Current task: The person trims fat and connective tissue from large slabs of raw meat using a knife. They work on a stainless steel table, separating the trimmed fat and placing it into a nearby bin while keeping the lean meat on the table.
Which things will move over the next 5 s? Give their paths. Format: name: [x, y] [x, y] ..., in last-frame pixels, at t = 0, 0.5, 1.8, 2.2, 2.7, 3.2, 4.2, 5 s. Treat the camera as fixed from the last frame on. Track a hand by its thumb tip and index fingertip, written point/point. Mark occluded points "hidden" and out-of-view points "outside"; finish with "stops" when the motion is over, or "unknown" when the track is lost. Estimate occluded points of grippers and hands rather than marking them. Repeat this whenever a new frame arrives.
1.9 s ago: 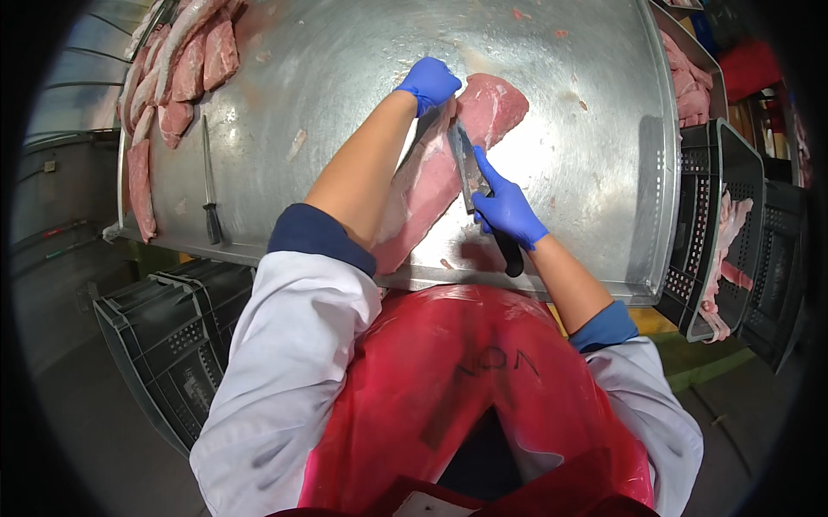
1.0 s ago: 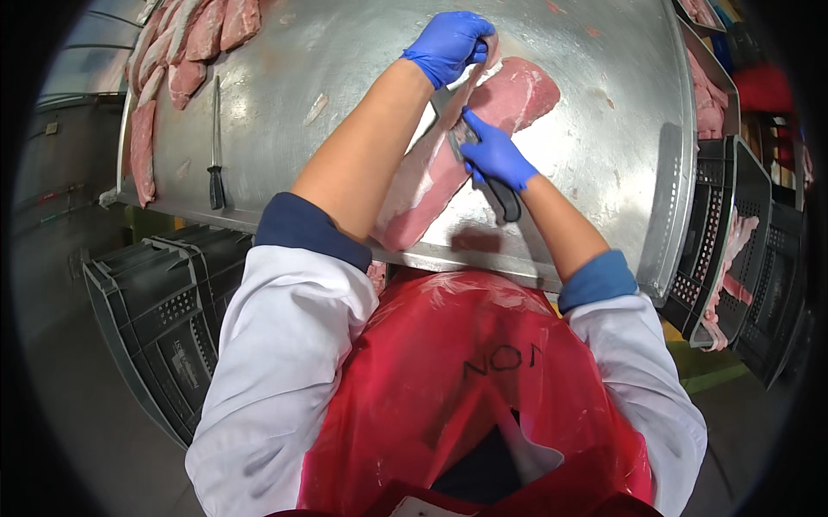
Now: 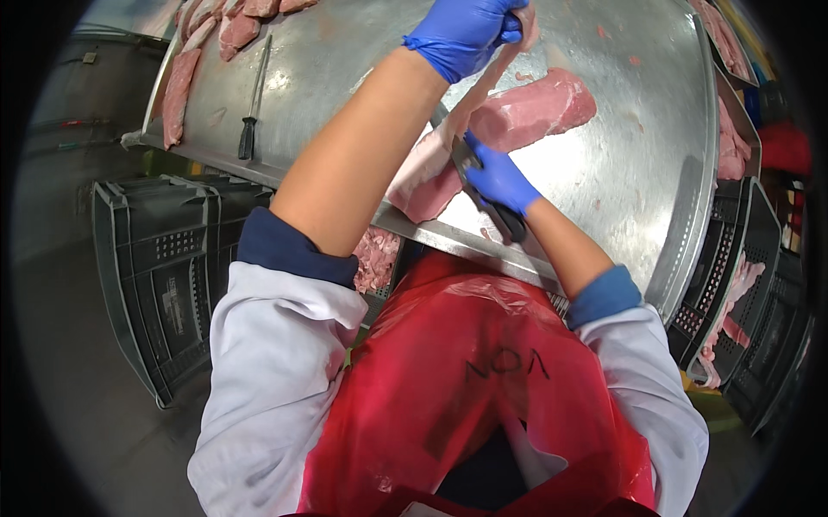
large black-handled knife: [466, 162] [449, 207] [537, 203] [610, 232] [548, 107] [523, 131] [510, 273] [498, 214]
lean pink pork loin: [492, 132] [482, 128] [460, 107] [460, 107] [507, 118] [516, 147] stops
long pale fat strip: [466, 110] [432, 105] hidden hidden hidden hidden hidden hidden
small fat trimming: hidden hidden hidden hidden hidden hidden [480, 162] [472, 143]
left hand: outside/[514, 0] outside unknown
right hand: [478, 180]/[470, 132] [459, 222]/[452, 176] [540, 240]/[550, 188] [598, 269]/[619, 229] [549, 120]/[564, 89] [524, 150]/[530, 107] [523, 307]/[533, 249] [498, 231]/[511, 184]

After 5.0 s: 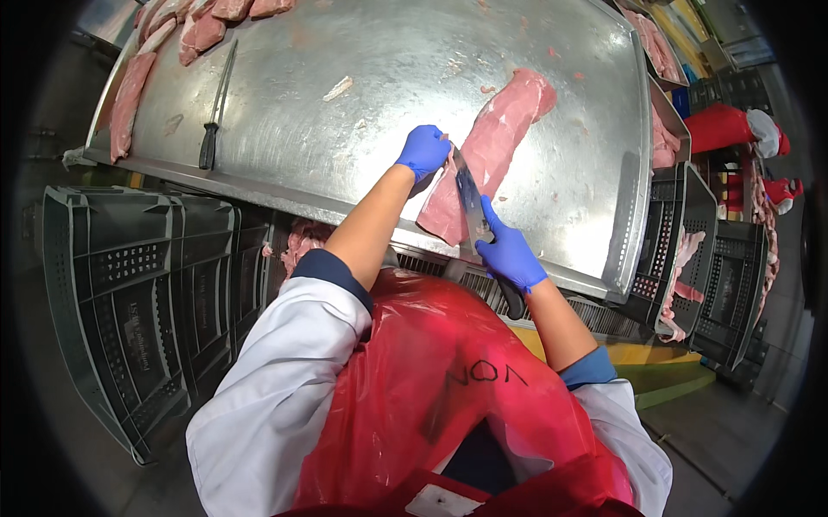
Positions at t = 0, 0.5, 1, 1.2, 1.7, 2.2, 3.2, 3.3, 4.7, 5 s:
large black-handled knife: [476, 213] [449, 230] [537, 144] [506, 131] [549, 265] [607, 253] [552, 155] [554, 157] [570, 161] [575, 181]
lean pink pork loin: [489, 153] [489, 153] [489, 153] [495, 148] [533, 122] [499, 113] hidden hidden hidden hidden
small fat trimming: [449, 150] [431, 187] hidden hidden hidden hidden hidden hidden hidden hidden
short cut pork loin portion: hidden hidden hidden hidden [433, 137] [716, 127] hidden hidden hidden hidden
left hand: [454, 142]/[448, 150] [429, 177]/[430, 174] [373, 230]/[357, 198] [488, 205]/[477, 156] [459, 126]/[450, 102] [525, 122]/[502, 95] [297, 17]/[264, 8] [298, 14]/[265, 6] outside outside
right hand: [479, 227]/[485, 186] [461, 254]/[459, 213] [537, 167]/[545, 127] [517, 160]/[510, 125] [548, 301]/[563, 267] [597, 285]/[612, 259] [547, 178]/[563, 156] [549, 180]/[565, 158] [556, 190]/[574, 171] [561, 202]/[574, 191]

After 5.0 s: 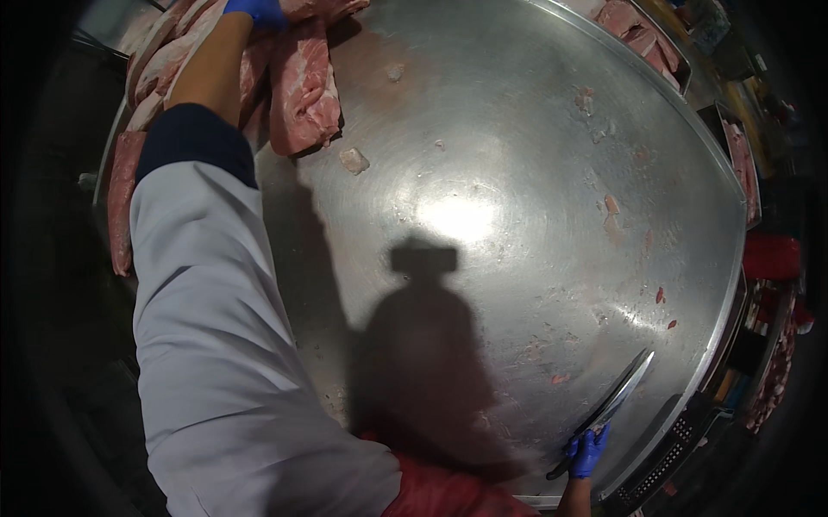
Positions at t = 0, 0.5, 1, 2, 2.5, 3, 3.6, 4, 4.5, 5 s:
large black-handled knife: [611, 407] [614, 391] [605, 409] [612, 431] [612, 429] [654, 404] [668, 382] [658, 383] [651, 382] [565, 472]
long fat-capped pork loin: [259, 21] [244, 41] [270, 38] [578, 393] [606, 402] [635, 436] [642, 424] [643, 425] [643, 420] [633, 421]
left hand: [279, 27]/outside [373, 86]/[376, 49] [256, 60]/[260, 14] [557, 393]/[590, 344] [600, 380]/[595, 352] [626, 414]/[659, 377] [631, 399]/[665, 369] [630, 404]/[665, 372] [637, 395]/[669, 364] [643, 390]/[670, 356]
right hand: [586, 432]/[605, 415] [587, 421]/[605, 406] [582, 429]/[598, 416] [600, 437]/[603, 431] [599, 439]/[610, 425] [643, 411]/[657, 399] [662, 388]/[685, 367] [651, 391]/[673, 371] [649, 387]/[672, 363] [557, 483]/[585, 458]

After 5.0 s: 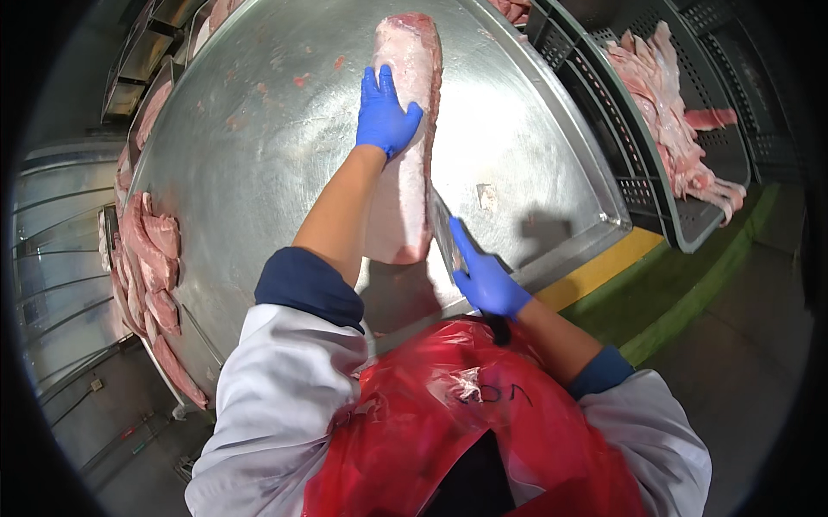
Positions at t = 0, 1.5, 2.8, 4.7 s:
large black-handled knife: [453, 252] [523, 166] [433, 287] [341, 356]
long fat-capped pork loin: [405, 140] [401, 212] [401, 242] [310, 326]
long red meat strip: hidden [404, 175] [364, 208] [235, 514]
left hand: [419, 107]/[382, 67] [435, 139]/[423, 134] [373, 141]/[376, 119] outside
right hand: [462, 270]/[463, 218] [527, 199]/[537, 147] [444, 292]/[409, 247] [362, 366]/[329, 339]

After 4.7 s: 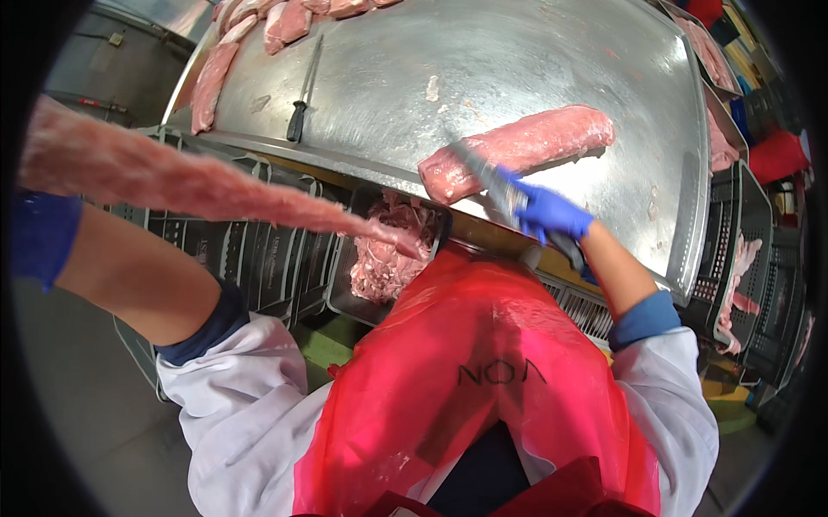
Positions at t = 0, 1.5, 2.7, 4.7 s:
large black-handled knife: [502, 194] [427, 138] [520, 173] [599, 129]
long fat-capped pork loin: [517, 149] [479, 123] [458, 119] [538, 117]
right hand: [520, 215]/[502, 174] [423, 148]/[431, 121] [518, 191]/[528, 149] [597, 145]/[604, 106]

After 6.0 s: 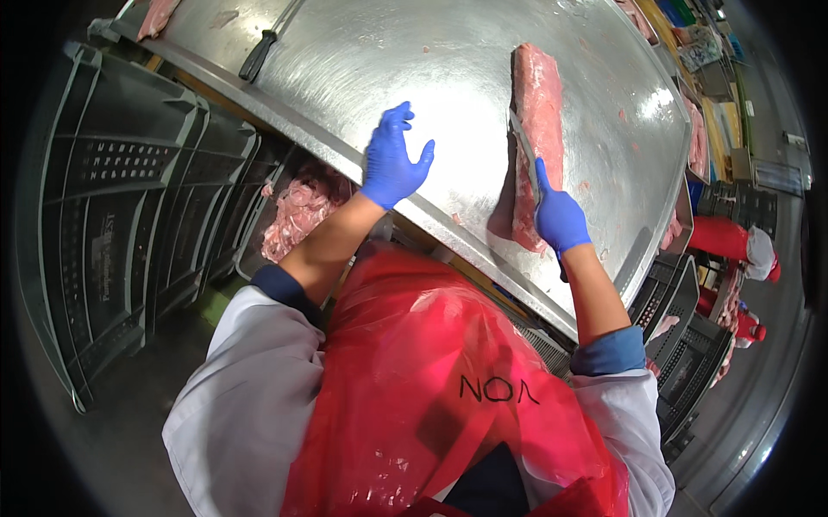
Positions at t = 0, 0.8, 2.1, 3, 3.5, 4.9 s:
large black-handled knife: [533, 174] [526, 169] [514, 219] [592, 277] [606, 315] [586, 199]
long fat-capped pork loin: [538, 142] [538, 142] [538, 142] [567, 182] [578, 197] [586, 173]
small pink meat trimming: hidden [513, 184] [500, 196] hidden hidden hidden
left hand: [427, 144]/[406, 106] [507, 179]/[509, 184] [492, 187]/[490, 192] [510, 176]/[544, 152] [565, 168]/[558, 146] [540, 175]/[550, 148]
right hand: [543, 213]/[545, 169] [538, 207]/[539, 166] [526, 272]/[528, 229] [578, 304]/[607, 281] [586, 334]/[608, 322] [579, 212]/[599, 192]

